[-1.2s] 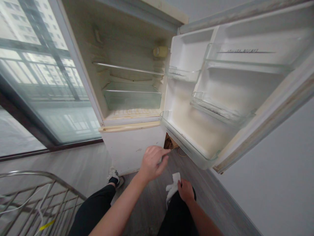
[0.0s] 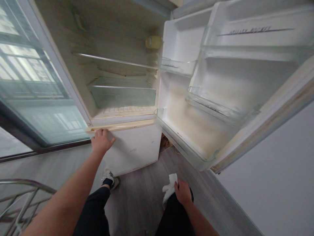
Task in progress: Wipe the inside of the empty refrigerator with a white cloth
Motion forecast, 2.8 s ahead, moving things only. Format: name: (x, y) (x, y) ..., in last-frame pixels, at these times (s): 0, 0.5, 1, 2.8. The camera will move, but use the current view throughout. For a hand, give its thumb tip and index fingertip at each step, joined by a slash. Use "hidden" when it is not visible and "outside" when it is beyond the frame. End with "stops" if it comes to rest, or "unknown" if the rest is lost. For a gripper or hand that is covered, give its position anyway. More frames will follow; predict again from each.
white lower freezer door: (130, 149) (130, 150) (130, 154) (172, 170)
white cloth: (169, 187) (169, 189) (169, 187) (192, 194)
left hand: (114, 137)/(107, 130) (113, 137)/(107, 131) (115, 146)/(106, 137) (174, 232)/(183, 202)
right hand: (176, 182)/(175, 186) (177, 182)/(176, 185) (176, 182)/(176, 185) (198, 193)/(194, 190)

